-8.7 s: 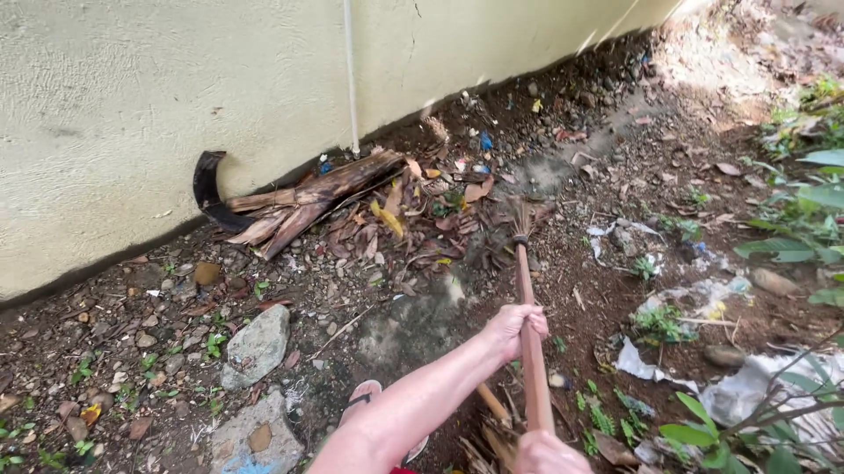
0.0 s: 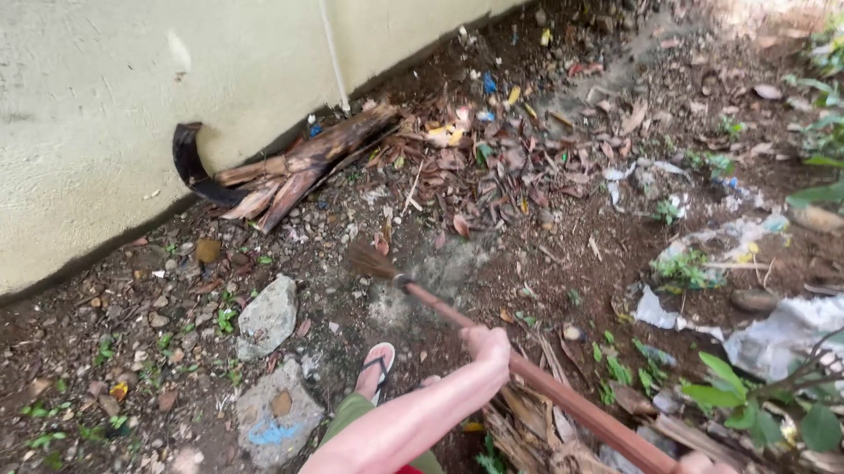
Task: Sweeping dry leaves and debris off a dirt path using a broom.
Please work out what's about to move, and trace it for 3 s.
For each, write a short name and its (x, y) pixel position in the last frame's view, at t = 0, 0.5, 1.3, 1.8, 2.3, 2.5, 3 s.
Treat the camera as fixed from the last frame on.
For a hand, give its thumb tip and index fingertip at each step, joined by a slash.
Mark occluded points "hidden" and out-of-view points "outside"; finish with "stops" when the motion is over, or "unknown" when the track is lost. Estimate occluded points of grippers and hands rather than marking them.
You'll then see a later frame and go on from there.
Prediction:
wooden-handled stick broom: (508, 358) (544, 335) (533, 297) (583, 368) (536, 320) (507, 306) (508, 286)
left hand: (505, 334)/(480, 326) (575, 330)/(512, 305) (516, 261)/(478, 242) (574, 336)/(554, 329) (530, 287)/(527, 291) (508, 282)/(507, 288) (505, 267)/(509, 274)

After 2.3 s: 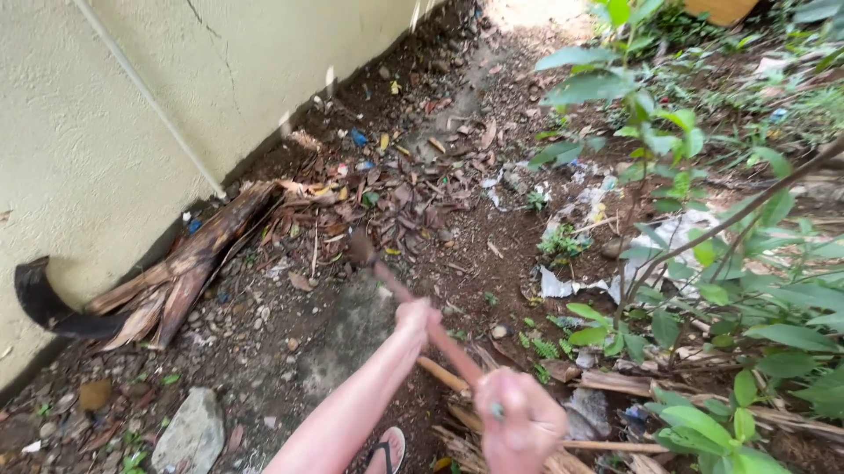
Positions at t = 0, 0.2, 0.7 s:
wooden-handled stick broom: (429, 327) (403, 324) (396, 306)
left hand: (428, 298)/(428, 303) (410, 301)/(412, 306) (401, 288)/(407, 293)
right hand: (513, 381)/(498, 413) (470, 349)/(460, 383) (451, 322)/(446, 358)

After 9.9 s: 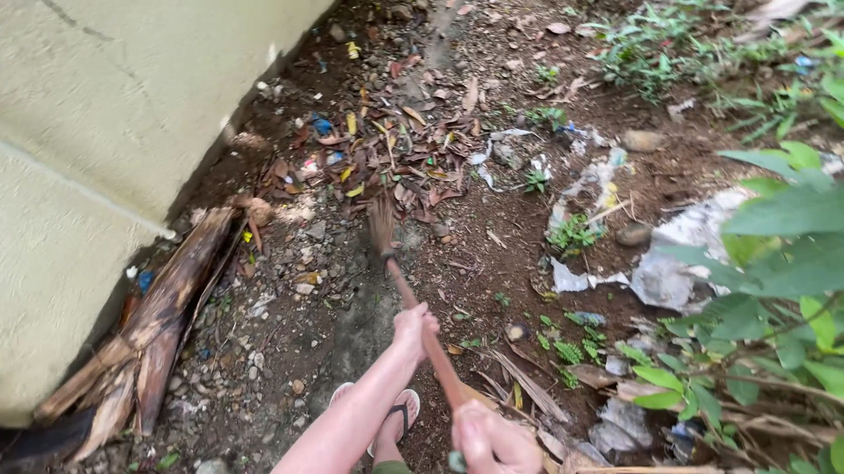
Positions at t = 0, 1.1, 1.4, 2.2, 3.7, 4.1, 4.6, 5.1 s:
wooden-handled stick broom: (422, 329) (406, 358) (393, 340) (363, 290) (409, 350) (395, 349) (368, 435) outside
pile of dry leaves: (389, 161) (442, 190) (426, 190) (385, 162) stops
left hand: (427, 301)/(427, 303) (401, 350)/(402, 365) (397, 312)/(400, 319) (395, 279)/(398, 285) (439, 353)/(422, 357) (423, 394)/(421, 389) outside outside
right hand: (470, 445)/(467, 471) (349, 465)/outside outside (350, 345)/(346, 363) (453, 329)/(441, 329) (404, 326)/(396, 316) (373, 393)/(364, 390) (327, 459)/(319, 466)

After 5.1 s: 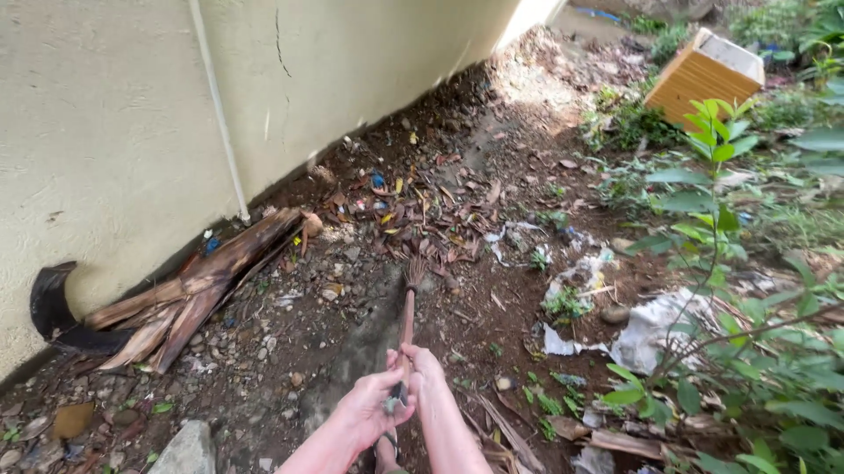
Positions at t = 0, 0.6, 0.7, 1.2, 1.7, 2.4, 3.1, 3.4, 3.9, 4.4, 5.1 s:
wooden-handled stick broom: (407, 329) (413, 375) (413, 381) (329, 443) (295, 409) (298, 381) (335, 388) (355, 361) (364, 387) (380, 396) (419, 420)
left hand: (399, 368)/(408, 379) (414, 425)/(414, 443) (415, 434)/(415, 444) outside outside outside/(282, 461) outside/(317, 457) (355, 470)/(335, 416) outside/(373, 451) outside/(388, 451) outside/(418, 471)
right hand: (404, 349)/(395, 355) (404, 389)/(399, 391) (403, 395)/(402, 390) outside/(302, 470) (272, 473)/(298, 436) (285, 403)/(301, 379) (322, 398)/(332, 386) (344, 367)/(363, 347) (358, 410)/(368, 391) (380, 422)/(375, 403) (402, 432)/(416, 415)

